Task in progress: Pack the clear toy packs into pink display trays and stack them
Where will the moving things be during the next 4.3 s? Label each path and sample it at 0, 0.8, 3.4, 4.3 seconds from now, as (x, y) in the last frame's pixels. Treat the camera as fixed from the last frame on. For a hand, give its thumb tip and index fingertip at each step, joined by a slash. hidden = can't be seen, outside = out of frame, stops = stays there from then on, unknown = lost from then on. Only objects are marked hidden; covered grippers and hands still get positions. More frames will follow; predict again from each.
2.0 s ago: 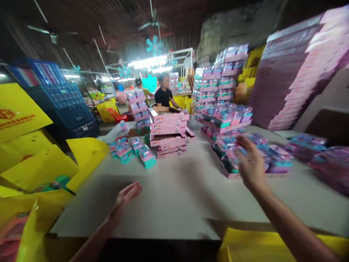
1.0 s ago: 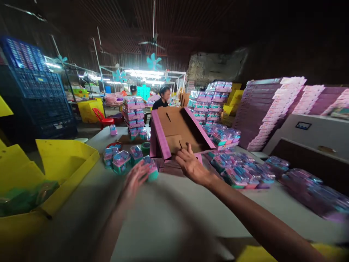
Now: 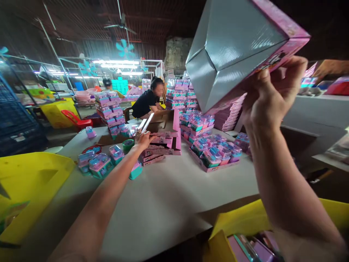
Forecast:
pink cardboard display tray: (240, 51) (150, 217) (143, 214) (143, 214)
clear toy pack with purple base: hidden hidden (176, 209) (154, 211)
left hand: (160, 135)/(153, 136) (123, 212)/(122, 202) (163, 198)/(175, 198) (153, 237)/(148, 206)
right hand: (253, 76)/(272, 73) (163, 191)/(166, 186) (186, 208)/(174, 178) (166, 191)/(157, 193)

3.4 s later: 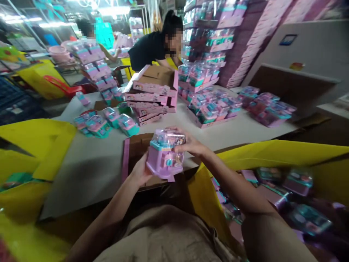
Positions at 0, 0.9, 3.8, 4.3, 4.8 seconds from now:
clear toy pack with purple base: (166, 154) (147, 157) (149, 139) stops
clear toy pack with purple base: hidden hidden (257, 261) (224, 174) (158, 161)
left hand: (152, 145)/(166, 147) (146, 172)/(143, 154) (181, 167)/(178, 154) (209, 173)/(212, 158) (151, 173)/(146, 153)
right hand: (172, 150)/(164, 130) (156, 139)/(149, 144) (221, 197)/(221, 195) (256, 200)/(236, 147) (172, 162)/(167, 141)

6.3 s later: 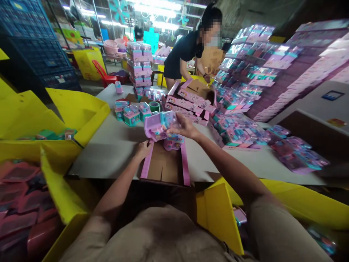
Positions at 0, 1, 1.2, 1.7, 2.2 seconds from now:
pink cardboard display tray: (166, 163) (166, 164) (167, 163) (169, 164) (174, 160)
clear toy pack with purple base: (161, 125) (159, 137) stops
left hand: (151, 144)/(150, 141) (148, 145)/(150, 145) (148, 144)/(150, 145) (170, 145)/(168, 144) (178, 155)/(176, 154)
right hand: (166, 131)/(169, 117) (158, 140)/(154, 126) (158, 138)/(154, 124) (184, 152)/(184, 150) (187, 145)/(187, 142)

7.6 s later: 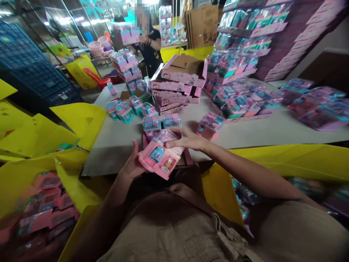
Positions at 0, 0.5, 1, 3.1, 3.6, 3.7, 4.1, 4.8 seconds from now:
clear toy pack with pink base: (162, 154) (165, 159) (164, 158) (174, 137) stops
clear toy pack with pink base: (210, 126) (210, 126) (210, 126) (210, 126) (211, 124) (212, 123) (170, 129) (151, 137)
left hand: (143, 145)/(161, 148) (154, 169)/(159, 151) (154, 159)/(159, 153) (173, 145)/(164, 133) (166, 146)/(162, 135) (163, 143)/(159, 133) (157, 132)/(161, 123) (145, 150)/(147, 150)
right hand: (165, 147)/(160, 140) (161, 132)/(162, 142) (165, 145)/(160, 133) (185, 150)/(183, 144) (208, 123)/(215, 108) (211, 122)/(217, 111) (185, 136)/(183, 108) (154, 146)/(149, 125)

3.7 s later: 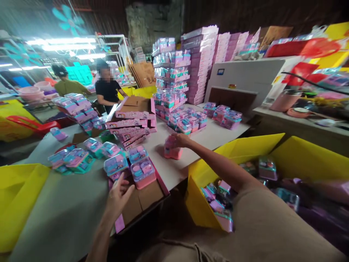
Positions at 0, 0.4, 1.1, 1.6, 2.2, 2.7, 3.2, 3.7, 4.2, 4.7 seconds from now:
clear toy pack with pink base: (173, 146) (135, 169) (119, 182) stops
clear toy pack with teal base: (80, 161) (80, 161) (80, 161) (80, 161) (80, 161) (80, 161) (80, 161) (80, 161) (67, 167) (106, 202)
left hand: (133, 183)/(127, 173) (119, 179)/(124, 165) (114, 201)/(116, 199) (109, 203)/(110, 193) (125, 187)/(124, 168) (114, 180)/(100, 169) (96, 173)/(100, 169) (85, 158)/(71, 156) (56, 163)/(48, 167) (59, 198)/(84, 184)
right hand: (172, 146)/(173, 135) (148, 174)/(141, 145) (122, 192)/(112, 169) (117, 194)/(109, 180) (144, 178)/(135, 160) (141, 152)/(143, 142) (143, 148)/(142, 144) (134, 161)/(131, 153) (126, 174)/(114, 165) (109, 213)/(105, 187)

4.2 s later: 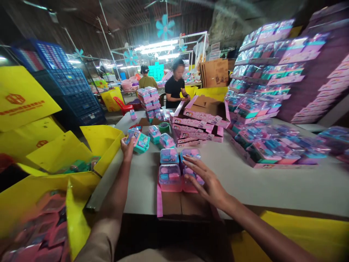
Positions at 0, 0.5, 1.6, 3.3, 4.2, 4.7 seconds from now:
clear toy pack with teal base: (137, 141) (166, 192) (196, 192) (199, 197) stops
clear toy pack with teal base: (134, 134) (134, 134) (134, 134) (133, 138) (164, 182) (170, 187)
left hand: (134, 136)/(128, 137) (143, 169)/(154, 165) (195, 207)/(183, 180) (135, 138)/(130, 132) (151, 178)/(151, 175) (160, 202)/(163, 196)
right hand: (186, 175)/(179, 160) (172, 206)/(166, 175) (207, 209)/(205, 182) unknown

